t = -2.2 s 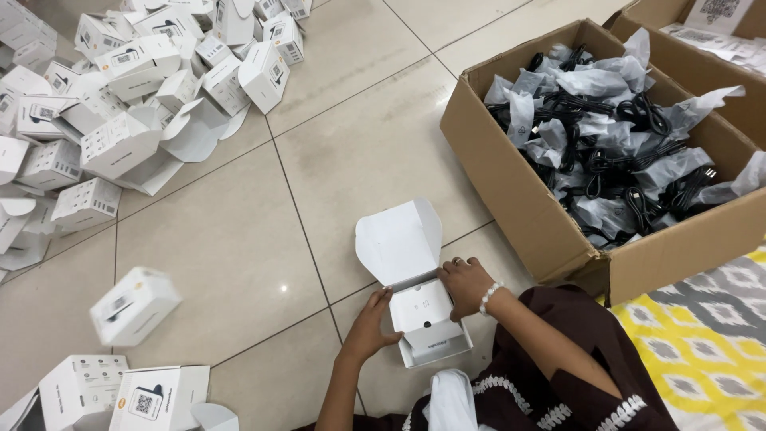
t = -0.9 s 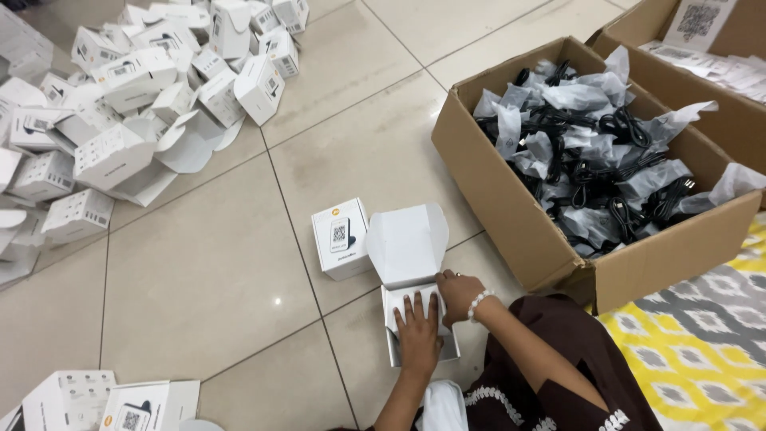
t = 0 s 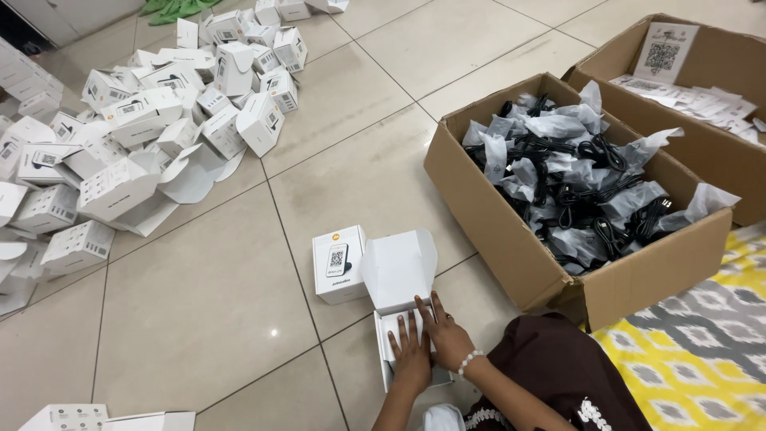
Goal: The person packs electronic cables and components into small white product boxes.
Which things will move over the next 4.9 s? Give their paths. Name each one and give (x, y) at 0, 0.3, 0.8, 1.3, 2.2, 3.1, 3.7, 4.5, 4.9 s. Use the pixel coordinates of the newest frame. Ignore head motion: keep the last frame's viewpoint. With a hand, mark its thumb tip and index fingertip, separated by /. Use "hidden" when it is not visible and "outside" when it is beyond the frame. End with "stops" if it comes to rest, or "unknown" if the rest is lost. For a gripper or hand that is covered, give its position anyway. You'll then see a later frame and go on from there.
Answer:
white product box: (410, 335) (411, 333) (414, 350) (420, 352) (416, 365) (424, 353) (427, 351) (405, 350) (396, 345)
white cardboard insert: (403, 329) (410, 326) (413, 343) (420, 349) (420, 365) hidden hidden hidden hidden
left hand: (432, 361)/(424, 321) (406, 360)/(401, 307) (409, 380)/(380, 333) (396, 324)/(365, 329) (398, 361)/(386, 346) (413, 368)/(397, 350) (410, 403)/(366, 347) (425, 425)/(397, 355) (383, 360)/(364, 341)
right hand: (434, 354)/(420, 296) (440, 345)/(420, 293) (443, 357)/(420, 298) (415, 324)/(440, 267) (440, 343)/(437, 317) (455, 351)/(449, 343) (458, 370)/(459, 304) (467, 384)/(437, 338) (423, 344)/(435, 339)

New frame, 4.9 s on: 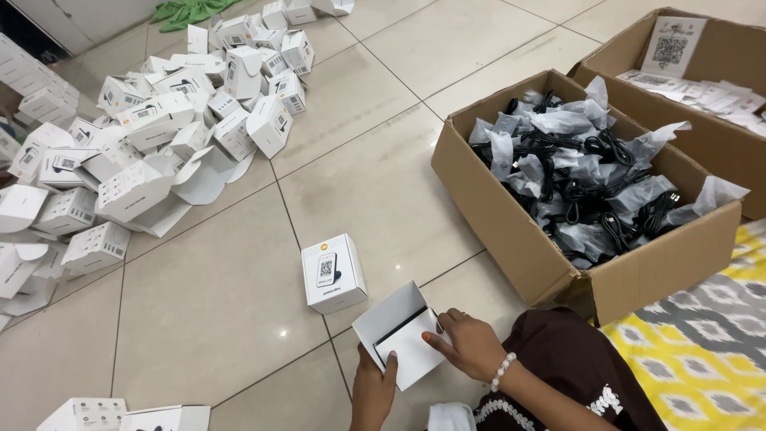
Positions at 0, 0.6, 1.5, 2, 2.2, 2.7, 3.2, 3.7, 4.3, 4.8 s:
white product box: (402, 338) (398, 329) (407, 329) (410, 332) (413, 334) (420, 337) (390, 309) (578, 303) (719, 345) (716, 340)
left hand: (390, 353)/(371, 335) (388, 335)/(367, 322) (378, 337)/(370, 321) (377, 337)/(373, 324) (386, 345)/(374, 323) (389, 346)/(378, 345) (355, 348)/(360, 326) (575, 379)/(537, 324) (705, 412)/(684, 364) (366, 281)/(358, 271)
right hand: (429, 335)/(440, 331) (412, 321)/(419, 281) (437, 313)/(423, 280) (443, 307)/(435, 284) (441, 313)/(431, 287) (439, 313)/(442, 295) (449, 308)/(433, 277) (640, 307)/(628, 277) (749, 348)/(747, 322) (575, 326)/(574, 310)

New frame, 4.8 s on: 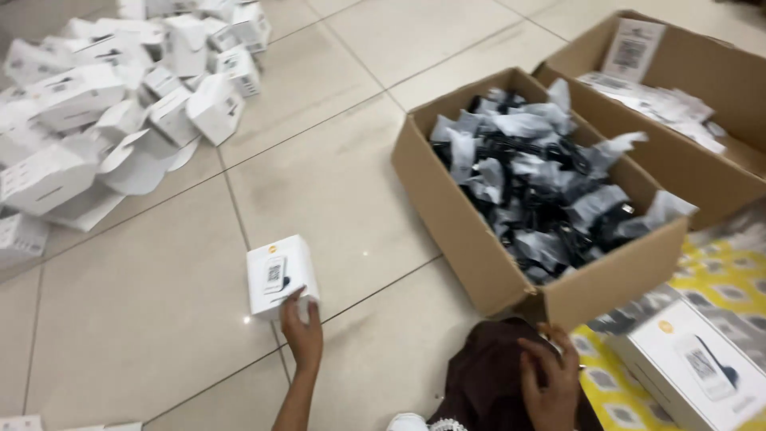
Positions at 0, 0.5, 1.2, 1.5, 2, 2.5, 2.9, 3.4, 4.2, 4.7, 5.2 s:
white product box: (281, 275) (271, 282) (264, 290) (327, 331) (361, 347) (368, 361) (364, 369) (363, 365) (383, 366) (376, 349) (381, 343)
white cardboard insert: hidden hidden hidden hidden hidden hidden hidden (349, 371) (316, 348) outside outside
left hand: (312, 300)/(303, 289) (283, 350)/(269, 326) (278, 310)/(268, 318) (321, 350)/(311, 356) (345, 377)/(329, 376) (356, 378)/(331, 371) (349, 379)/(339, 373) (351, 383)/(347, 374) (360, 383)/(351, 372) (388, 387)/(330, 352) (389, 367)/(350, 318)
right hand: (525, 356)/(525, 340) (315, 320)/(333, 288) (275, 278)/(291, 239) (355, 322)/(364, 305) (413, 337)/(414, 343) (411, 368)/(461, 340) (420, 355)/(425, 328) (350, 336)/(340, 297) (371, 362)/(352, 317) (417, 294)/(418, 275) (556, 229)/(566, 210)

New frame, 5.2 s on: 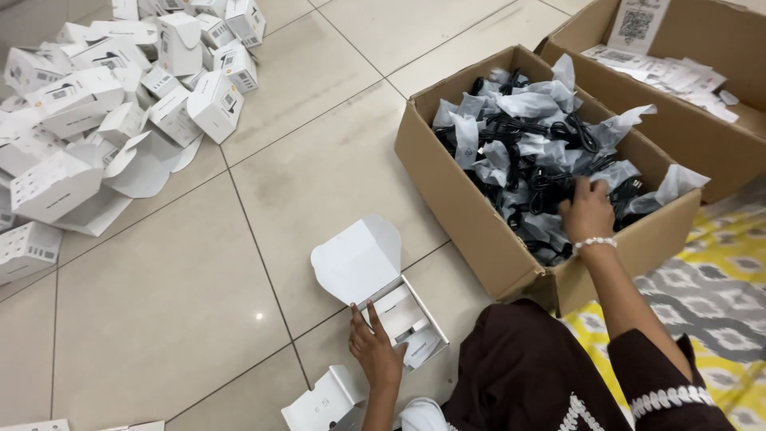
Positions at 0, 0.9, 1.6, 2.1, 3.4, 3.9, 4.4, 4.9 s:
white product box: (399, 321) (392, 324) (392, 324) (392, 324) (398, 336) (402, 339) (400, 338) (397, 330)
white cardboard insert: (321, 405) (321, 405) (321, 405) (321, 405) (321, 405) (321, 405) (321, 405) (311, 420)
coiled black cable: (563, 198) (403, 323) stops
plastic-wrapped power adapter: hidden (539, 225) (521, 274) (392, 354) (395, 331) stops
left hand: (407, 345)/(366, 299) (519, 268)/(512, 240) (494, 295)/(458, 253) (375, 352)/(382, 341) (377, 334)/(373, 308) (385, 343)/(383, 336) (387, 344)/(382, 333) outside/(275, 390)
right hand: (567, 200)/(577, 180) (548, 210)/(541, 200) (518, 267)/(538, 190) (421, 359)/(402, 354) (405, 347)/(393, 323) (406, 350)/(393, 323) (402, 331)/(394, 319) (378, 406)/(328, 356)

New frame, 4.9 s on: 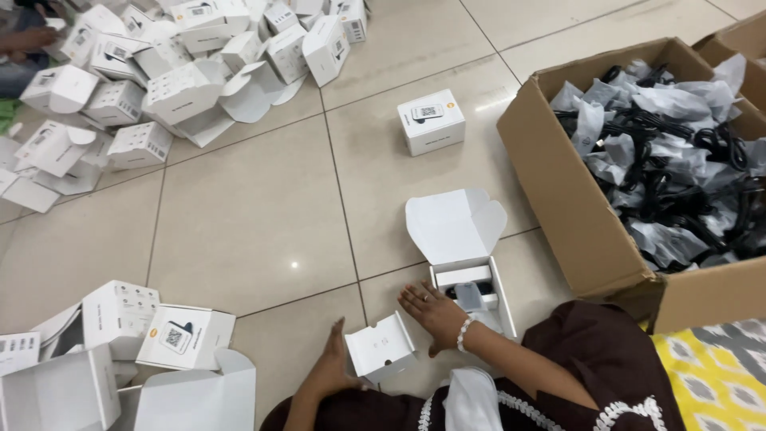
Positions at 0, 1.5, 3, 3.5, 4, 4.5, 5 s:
white product box: (469, 295) (472, 310) (468, 299) (472, 308) (471, 308) (471, 301) (474, 295)
white cardboard insert: (379, 346) (471, 306) hidden hidden hidden hidden hidden
left hand: (370, 388)/(341, 316) (446, 264)/(391, 252) (454, 346)/(418, 297) (476, 365)/(454, 312) (440, 295)/(432, 278) (448, 313)/(431, 272) (466, 322)/(435, 283)
right hand: (434, 357)/(398, 299) (485, 274)/(530, 226) (494, 314)/(501, 286) (506, 366)/(496, 312) (501, 304)/(497, 281) (500, 315)/(498, 271) (493, 322)/(514, 270)

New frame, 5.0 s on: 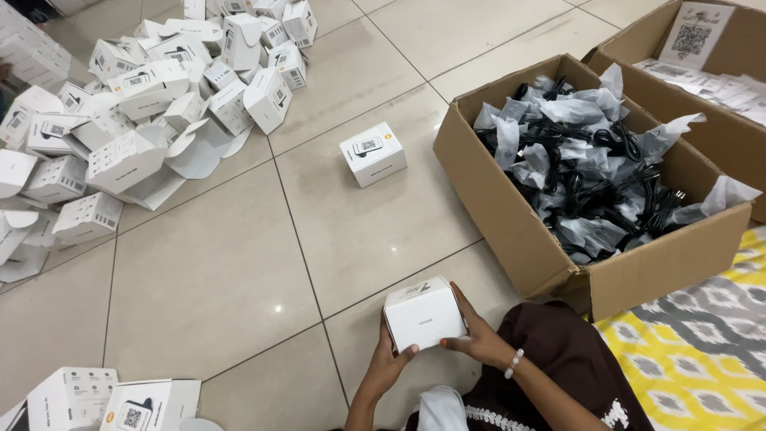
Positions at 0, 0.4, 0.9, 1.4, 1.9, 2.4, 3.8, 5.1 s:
white product box: (424, 315) (430, 314) (690, 364) (693, 360) (706, 357) stops
white product box: (372, 153) (372, 153) (372, 153) (372, 153) (372, 153) (367, 164) (389, 321) (409, 333)
left hand: (419, 344)/(389, 309) (394, 327)/(392, 311) (677, 395)/(638, 367) (661, 373)/(653, 374) (404, 299)/(394, 289) (400, 337)/(388, 328) (388, 329)/(371, 340) (395, 358)/(402, 364)
right hand: (442, 339)/(457, 283) (452, 317)/(461, 271) (723, 357)/(719, 325) (723, 352)/(731, 331) (473, 278)/(471, 268) (361, 188)/(369, 157) (432, 333)/(432, 331) (432, 293)/(438, 270)

